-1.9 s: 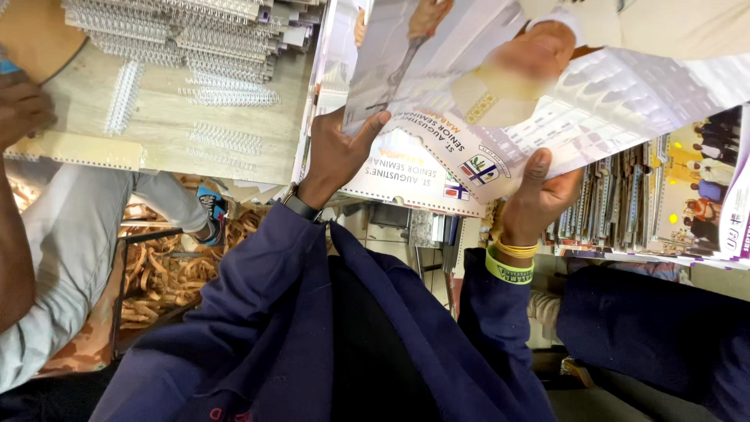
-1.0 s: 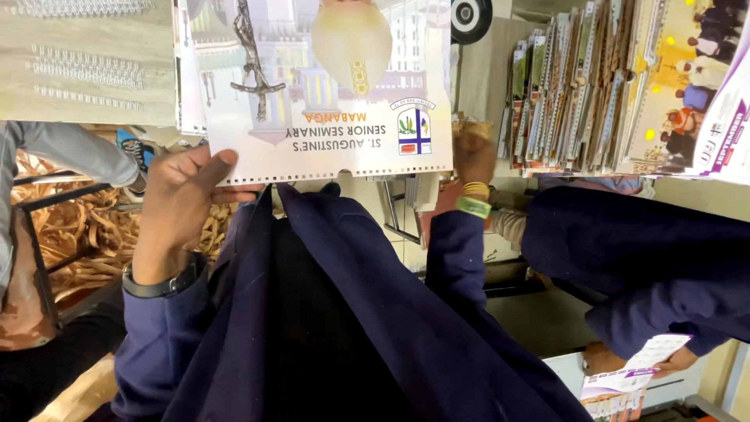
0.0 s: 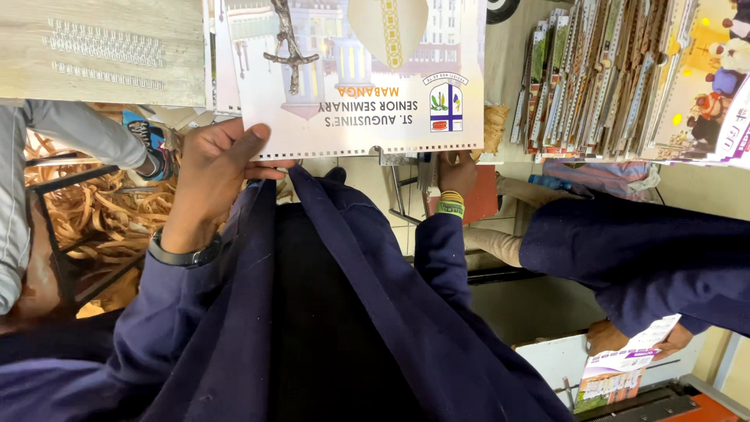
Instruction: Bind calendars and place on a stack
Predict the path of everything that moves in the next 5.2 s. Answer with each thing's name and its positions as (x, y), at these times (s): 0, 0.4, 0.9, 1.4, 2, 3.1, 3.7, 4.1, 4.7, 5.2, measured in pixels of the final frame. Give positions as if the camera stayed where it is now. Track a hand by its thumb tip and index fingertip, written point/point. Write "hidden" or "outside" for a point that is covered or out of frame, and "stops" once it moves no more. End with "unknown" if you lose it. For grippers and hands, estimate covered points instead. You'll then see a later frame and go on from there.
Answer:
calendar with pope cover: (357, 70) (359, 58) (350, 26) (336, 27) outside outside outside outside outside outside
punched cardboard strip: hidden (560, 100) (358, 132) (337, 130) (345, 129) (294, 121) (335, 118) (328, 123) (339, 121) (344, 116)
white wire binding coil: (108, 75) (108, 75) (108, 75) (108, 75) (108, 75) (108, 75) (139, 71) (157, 69) (199, 96) (344, 212)
left hand: (263, 128)/(278, 134) (266, 126)/(282, 133) (227, 112)/(234, 157) (242, 130)/(253, 147) (252, 133)/(279, 132) (240, 118)/(215, 151) (256, 124)/(281, 131) (258, 130)/(283, 137) (264, 131)/(288, 135) (253, 135)/(277, 134)
right hand: (445, 152)/(454, 155) (541, 151)/(532, 142) (432, 149)/(429, 127) (411, 151)/(400, 127) (97, 114)/(95, 98) (131, 82)/(158, 48) (163, 41)/(159, 36) (193, 80)/(182, 65) (211, 87)/(204, 89) (309, 215)/(313, 203)

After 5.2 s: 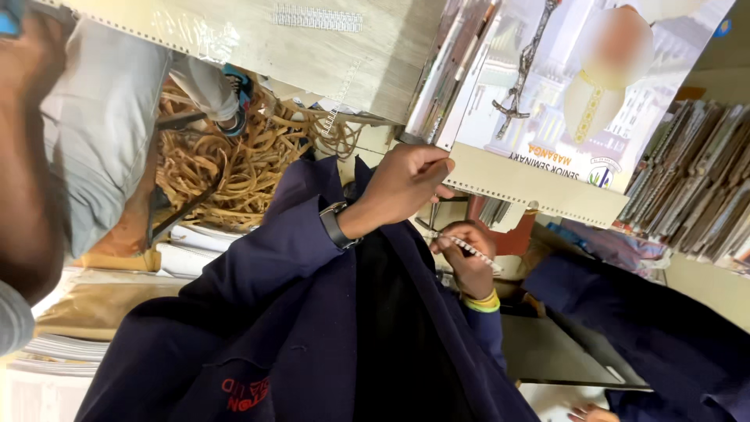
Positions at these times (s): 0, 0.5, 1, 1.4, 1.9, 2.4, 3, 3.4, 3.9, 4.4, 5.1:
calendar with pope cover: (568, 88) (576, 108) (586, 106) (571, 126) (581, 128) (594, 103) (547, 121) (561, 139) (543, 126) (523, 126) (562, 108)
punched cardboard strip: (534, 185) (545, 185) (549, 183) (544, 186) (554, 188) (550, 190) (516, 185) (529, 189) (512, 180) (493, 179) (512, 196)
white wire binding coil: (469, 249) (505, 201) (513, 197) (512, 196) (530, 204) (519, 205) (492, 189) (538, 213) (507, 199) (495, 199) (509, 215)
white wire binding coil: (341, 100) (341, 100) (341, 100) (341, 100) (341, 100) (341, 100) (457, 230) (552, 235) (552, 221) (534, 213) (542, 227)
left hand: (442, 172)/(453, 172) (450, 161)/(461, 163) (457, 179)/(463, 164) (455, 183)/(458, 176) (479, 181)/(470, 176) (478, 178)/(474, 193) (472, 197)/(464, 205) (529, 204)/(528, 219) (527, 208)/(515, 210) (521, 209)/(512, 210) (505, 193)/(494, 212)
right hand: (431, 239)/(436, 229) (476, 187)/(472, 185) (482, 185)/(493, 192) (486, 188)/(483, 195) (510, 185)/(502, 201) (344, 139)/(350, 126) (451, 224)/(452, 238) (546, 231)/(544, 227) (545, 211)/(535, 239) (556, 217)/(546, 226) (553, 220)/(529, 241)

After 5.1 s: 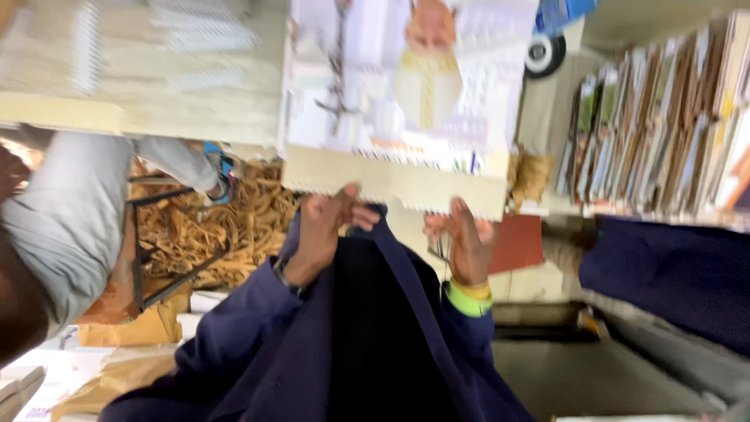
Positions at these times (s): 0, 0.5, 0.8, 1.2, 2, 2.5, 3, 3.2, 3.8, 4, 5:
calendar with pope cover: (404, 88) outside outside outside hidden hidden hidden hidden hidden hidden hidden
punched cardboard strip: (395, 184) (434, 183) outside outside hidden hidden hidden hidden hidden hidden hidden
white wire binding coil: (332, 193) (348, 182) (241, 32) hidden hidden hidden hidden hidden hidden hidden hidden
white wire binding coil: (445, 210) (489, 234) outside outside hidden hidden hidden hidden hidden hidden hidden
calendar with pope cover: hidden hidden (348, 74) (348, 74) (391, 23) (396, 72) (415, 67) (405, 63) (416, 61) (414, 69) (400, 81)
left hand: (362, 179)/(374, 203) (338, 175)/(330, 216) (161, 28)/(207, 68) outside (420, 193)/(430, 152) (432, 169)/(426, 166) (424, 144)/(434, 149) (435, 175)/(438, 136) (397, 116)/(410, 126) (401, 122)/(406, 139) (400, 204)/(413, 205)
right hand: (458, 200)/(445, 229) (510, 219)/(493, 271) outside/(488, 52) outside outside (519, 195)/(516, 179) (447, 158)/(467, 130) (448, 142)/(462, 131) (480, 164)/(476, 157) (476, 157)/(476, 164) (584, 128)/(482, 99)

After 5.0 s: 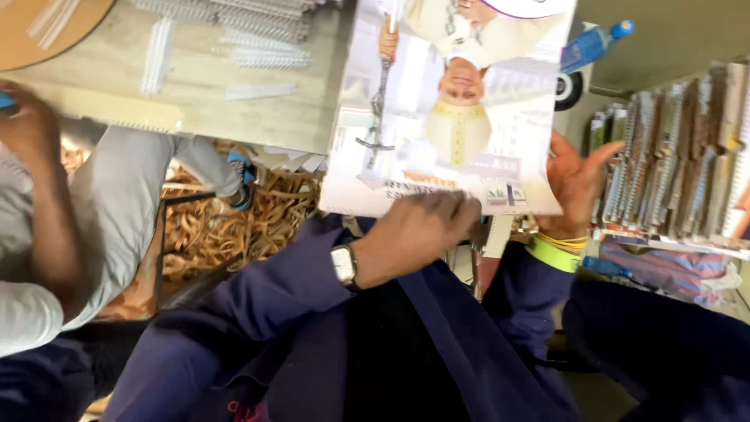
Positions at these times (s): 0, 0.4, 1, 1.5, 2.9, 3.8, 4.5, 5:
calendar with pope cover: (451, 100) (485, 142) (587, 61) (484, 117) (443, 133) (447, 105) (435, 68) (386, 56)
punched cardboard strip: hidden hidden hidden hidden (540, 232) (437, 185) (440, 181) (391, 170)
white wire binding coil: (260, 90) (260, 90) (260, 90) (260, 90) (260, 90) (260, 90) (260, 90) (239, 75)
left hand: (444, 207)/(459, 207) (355, 126)/(323, 85) (466, 24)/outside (413, 124)/(359, 137) (363, 173)/(369, 185) (354, 170)/(334, 194) (358, 175)/(376, 175) (351, 158)/(332, 187)
right hand: (614, 146)/(521, 119) (554, 152)/(554, 116) (673, 116)/outside (573, 122)/(581, 98) (550, 218)/(548, 219) (494, 211)/(497, 172) (262, 133)/(243, 120) (238, 88)/(258, 74)

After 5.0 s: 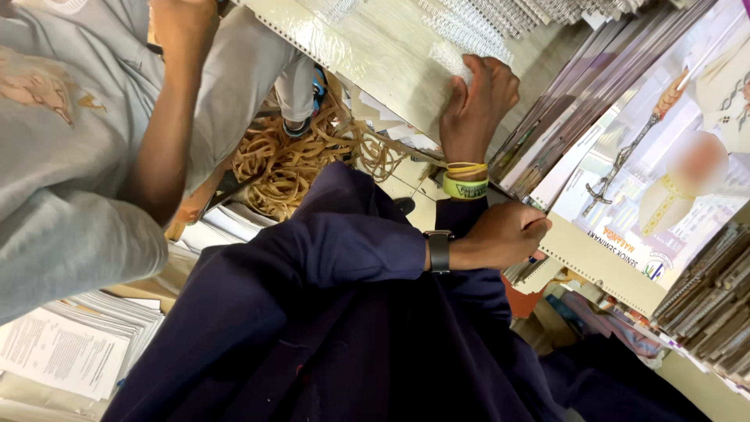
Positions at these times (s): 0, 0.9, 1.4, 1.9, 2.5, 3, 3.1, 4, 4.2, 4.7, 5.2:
calendar with pope cover: (662, 158) (684, 163) (630, 218) (631, 209) (651, 219) (646, 221) (644, 219) (662, 198) (657, 204) (647, 181) (638, 181)
punched cardboard strip: (604, 267) (597, 253) (599, 267) (593, 264) (610, 272) (605, 272) (602, 271) (602, 269) (602, 272) (589, 267) (578, 263)
white wire binding coil: (451, 61) (427, 199) (555, 301) (542, 270) (544, 255) (541, 255) (541, 254) (548, 257) (549, 263) (545, 266) (542, 264)
white wire binding coil: hidden hidden (451, 75) (451, 75) (451, 75) (451, 75) (451, 75) (451, 75) (451, 75) (451, 75) (447, 103)
left hand: (549, 223)/(516, 240) (539, 222)/(546, 229) (517, 214)/(517, 224) (516, 210)/(518, 219) (532, 242)/(537, 229) (531, 247)/(525, 247) (529, 245)/(523, 246) (545, 242)/(531, 245) (541, 252)/(539, 256) (547, 255)/(524, 279) (541, 254)/(519, 274)
right hand: (457, 84)/(464, 65) (445, 184)/(448, 177) (537, 280)/(530, 278) (528, 242)/(530, 244) (534, 251)/(531, 256) (542, 255)/(534, 263) (546, 257)/(539, 262) (422, 245)/(422, 236) (418, 179)/(411, 165) (441, 109)/(439, 102) (439, 127)/(458, 110)

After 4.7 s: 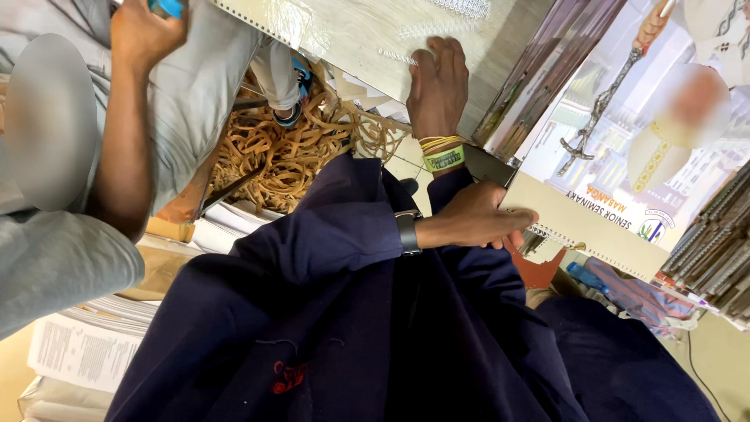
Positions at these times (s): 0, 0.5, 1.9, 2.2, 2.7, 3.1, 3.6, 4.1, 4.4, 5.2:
calendar with pope cover: (645, 123) (635, 124) (612, 157) (606, 160) (609, 158) (594, 154) (652, 139) outside outside outside
punched cardboard strip: (584, 227) (572, 224) (554, 205) (549, 209) (560, 202) (544, 192) (560, 239) (683, 305) outside outside
white wire binding coil: (537, 230) (533, 229) (499, 198) (496, 200) (504, 196) (489, 184) (501, 230) (587, 283) outside outside
white wire binding coil: (431, 29) (429, 65) (591, 264) (562, 248) (561, 238) (562, 234) (585, 268) (730, 344) outside outside
left hand: (537, 218)/(515, 246) (531, 217)/(510, 241) (559, 245)/(552, 234) (550, 242)/(543, 237) (575, 239)/(561, 237) (582, 236)/(558, 240) (518, 225)/(509, 228) (567, 303)/(549, 287) (527, 286)/(536, 272) (461, 222)/(466, 215)
right hand: (420, 71)/(417, 63) (420, 91)/(437, 70) (579, 267)/(578, 262) (571, 255)/(559, 263) (593, 253)/(583, 251) (605, 250)/(588, 251) (602, 269)/(582, 280) (708, 325)/(686, 312) outside outside

